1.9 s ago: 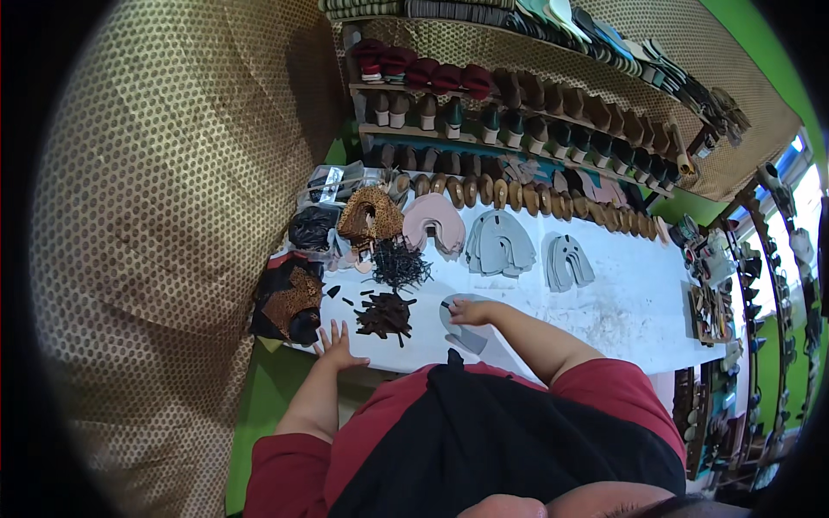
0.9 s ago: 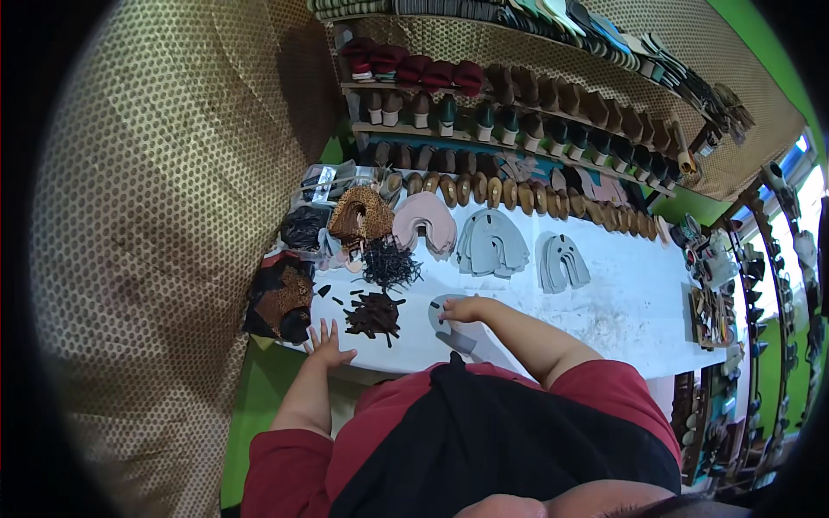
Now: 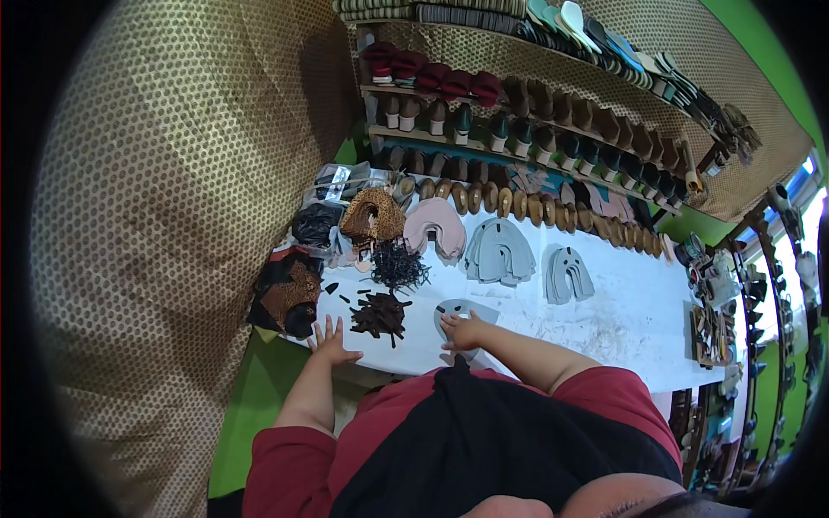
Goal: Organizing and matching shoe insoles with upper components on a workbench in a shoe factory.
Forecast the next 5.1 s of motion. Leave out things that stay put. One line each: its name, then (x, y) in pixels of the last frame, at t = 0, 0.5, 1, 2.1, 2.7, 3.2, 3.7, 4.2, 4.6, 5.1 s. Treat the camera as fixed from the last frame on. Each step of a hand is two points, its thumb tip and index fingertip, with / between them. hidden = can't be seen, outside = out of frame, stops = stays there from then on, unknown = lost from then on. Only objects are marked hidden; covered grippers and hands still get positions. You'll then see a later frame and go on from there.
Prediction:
grey U-shaped shoe upper: (448, 319) (448, 319) (448, 319) (448, 319) (447, 327) (492, 319) (584, 299) (566, 266) (562, 273) (568, 268)
right hand: (442, 348)/(442, 321) (445, 351)/(442, 317) (454, 343)/(451, 308) (436, 346)/(442, 309) (451, 318)/(445, 308) (504, 308)/(501, 302) (587, 299)/(582, 292) (562, 260)/(557, 255) (540, 259)/(546, 245) (501, 247)/(500, 234)

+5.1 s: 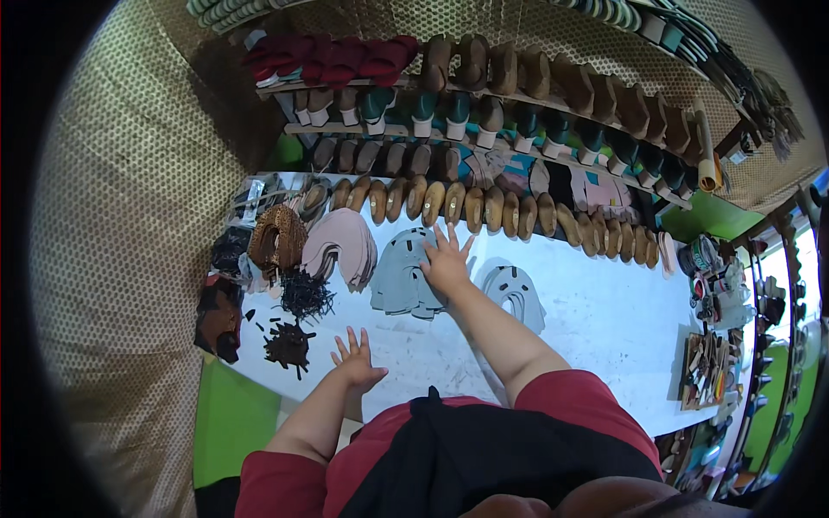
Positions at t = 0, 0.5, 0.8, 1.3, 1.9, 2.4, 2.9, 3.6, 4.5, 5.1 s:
grey U-shaped shoe upper: (414, 262) (410, 309) (429, 356) (370, 350) (368, 345) (362, 351) stops
small dark strip: hidden hidden hidden hidden hidden hidden (306, 350) (327, 348) (355, 341) (355, 341)
right hand: (423, 263)/(424, 246) (421, 310)/(418, 305) (431, 360)/(429, 352) (365, 326)/(367, 300) (363, 357)/(365, 329) (310, 343)/(313, 336) (309, 355)/(314, 351) (327, 349)/(330, 346) (323, 347)/(322, 345) (324, 359)/(324, 352)

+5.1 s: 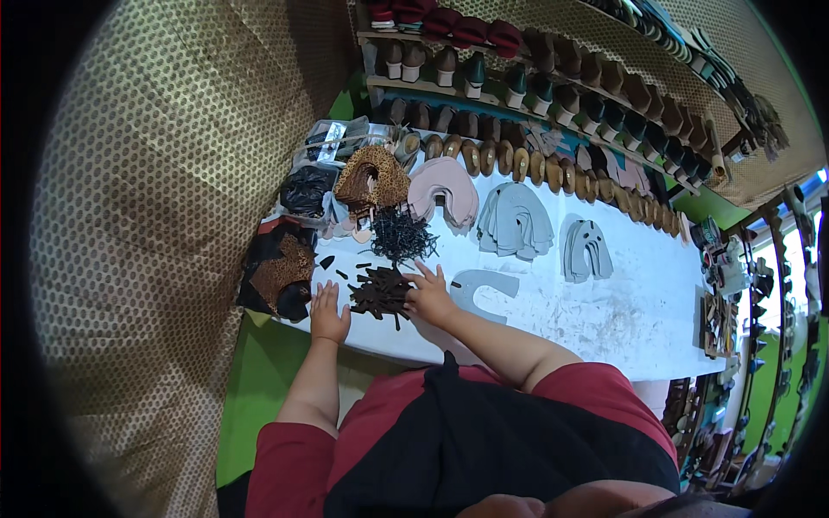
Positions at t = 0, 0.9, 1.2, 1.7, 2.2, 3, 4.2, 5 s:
small dark strip: (408, 306) (477, 278) (478, 282) (485, 278) stops
left hand: (346, 308)/(336, 285) (366, 302)/(352, 277) (437, 309)/(432, 284) (459, 294)/(449, 290) (468, 285)/(464, 285) stops
right hand: (410, 310)/(410, 302) (473, 287)/(473, 280) (475, 286)/(473, 273) (478, 304)/(472, 284) (475, 310)/(469, 287) (483, 304)/(472, 288) stops

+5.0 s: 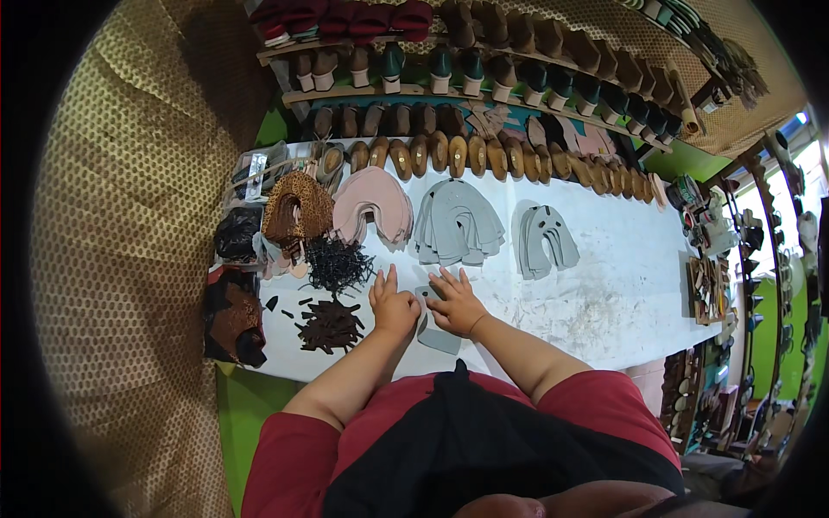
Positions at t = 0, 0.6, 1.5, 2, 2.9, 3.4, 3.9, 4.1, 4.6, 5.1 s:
grey U-shaped shoe upper: (427, 311) (425, 311) (423, 310) (422, 310) (407, 312) (410, 313) (407, 314) (405, 314) (397, 317) (397, 317)
left hand: (416, 303)/(413, 303) (409, 301)/(407, 302) (405, 300)/(404, 303) (402, 300)/(401, 305) (390, 305)/(389, 303) (408, 319)/(411, 302) (416, 334)/(407, 300) (413, 329)/(407, 297) (320, 340)/(292, 315) (324, 338)/(300, 312)
right hand: (437, 314)/(426, 300) (436, 314)/(428, 294) (434, 317)/(431, 311) (434, 315)/(430, 307) (439, 309)/(432, 293) (436, 309)/(433, 294) (434, 310)/(436, 286) (435, 308)/(437, 284) (430, 302)/(433, 281) (365, 332)/(368, 322)

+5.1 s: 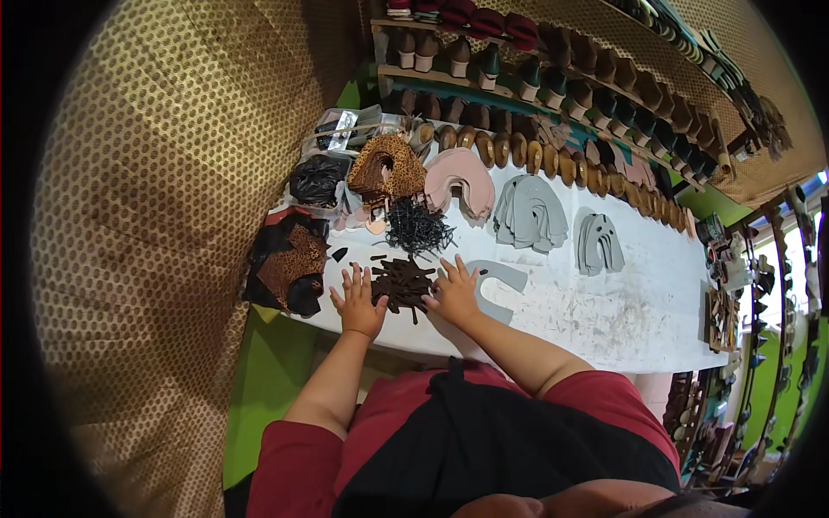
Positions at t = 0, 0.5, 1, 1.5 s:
small dark strip: (429, 295) (449, 289) (475, 292) (474, 293)
right hand: (428, 300)/(432, 290) (451, 290)/(452, 291) (479, 292)/(479, 292) (484, 297)/(486, 286)

